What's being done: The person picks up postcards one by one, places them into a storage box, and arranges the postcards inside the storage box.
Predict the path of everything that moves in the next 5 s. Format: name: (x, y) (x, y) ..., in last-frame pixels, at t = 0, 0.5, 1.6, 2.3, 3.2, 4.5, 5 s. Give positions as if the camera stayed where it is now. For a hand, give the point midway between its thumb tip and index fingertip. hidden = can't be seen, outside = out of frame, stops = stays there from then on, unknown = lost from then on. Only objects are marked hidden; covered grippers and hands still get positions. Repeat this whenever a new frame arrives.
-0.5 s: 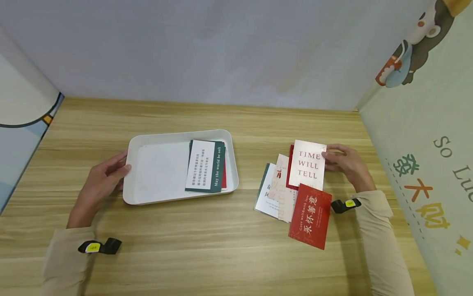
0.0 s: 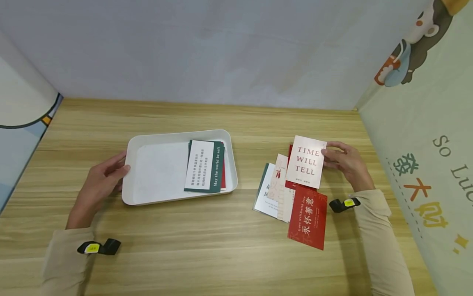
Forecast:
pink "TIME WILL TELL" postcard: (306, 162) (300, 160) (263, 160) (232, 165) (219, 183) (209, 173) (209, 173)
red "你可以哭" postcard: (294, 186) (294, 186) (294, 186) (294, 186) (294, 186) (294, 186) (315, 181)
left hand: (132, 157) (132, 157) (132, 157) (132, 163) (135, 190) (131, 170) (131, 169)
right hand: (314, 148) (308, 146) (275, 142) (245, 144) (228, 159) (286, 155) (310, 164)

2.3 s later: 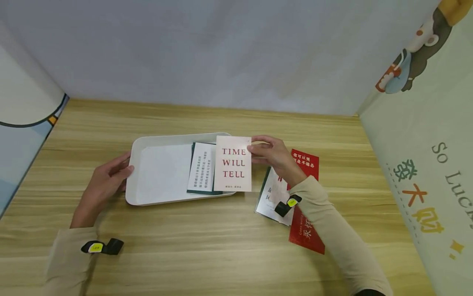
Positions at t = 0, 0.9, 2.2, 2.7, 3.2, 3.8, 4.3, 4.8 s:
pink "TIME WILL TELL" postcard: (233, 164) (231, 196) (213, 172) stops
red "你可以哭" postcard: (306, 167) (306, 167) (306, 167) (307, 175) stops
left hand: (136, 158) (138, 184) (136, 165) stops
right hand: (246, 144) (229, 158) (286, 157) (310, 166) (309, 168) (303, 170) (307, 166) (310, 163)

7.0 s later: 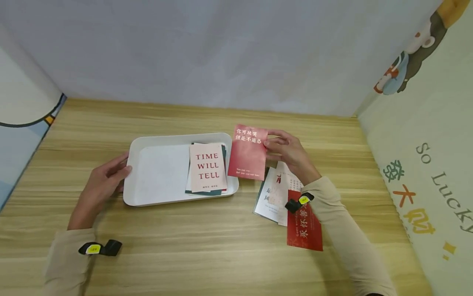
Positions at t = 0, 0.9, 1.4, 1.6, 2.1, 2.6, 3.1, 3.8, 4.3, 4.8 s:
red "你可以哭" postcard: (248, 153) (215, 160) (210, 156) (208, 152) (203, 140) stops
pink "前程似锦" postcard: (282, 175) (282, 175) (282, 175) (282, 175) (282, 175) (282, 175) (282, 175) (258, 148) (259, 150) (263, 147)
left hand: (135, 158) (137, 159) (138, 148) (141, 140) (143, 125) stops
right hand: (261, 138) (226, 142) (221, 136) (220, 131) (223, 124) (244, 135) (273, 146) (279, 154) (280, 154) (281, 148)

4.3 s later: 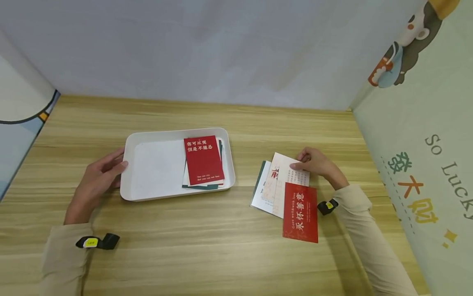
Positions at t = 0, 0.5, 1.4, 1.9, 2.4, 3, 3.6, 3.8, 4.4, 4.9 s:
pink "前程似锦" postcard: (283, 169) (284, 164) (281, 144) (278, 138) (256, 143) (229, 142) (208, 153) (207, 156) (208, 164) (208, 164)
right hand: (289, 163) (289, 157) (293, 133) (289, 125) (267, 125) (238, 122) (211, 131) (209, 132) (216, 127) (239, 136)

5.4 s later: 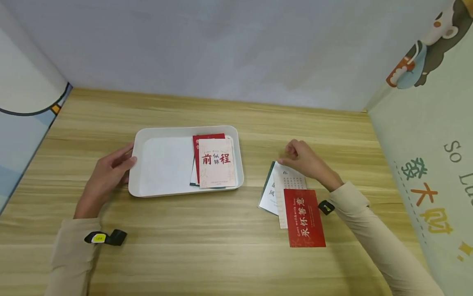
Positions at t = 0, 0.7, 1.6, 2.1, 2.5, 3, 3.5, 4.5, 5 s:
red "永怀善意" postcard: (305, 218) (305, 217) (299, 216) (301, 214) (302, 209) (304, 209) (299, 199) (254, 162) (231, 154)
right hand: (278, 156) (298, 195) (298, 198) (302, 191) (305, 185) (307, 183) (301, 173) (266, 138) (242, 131)

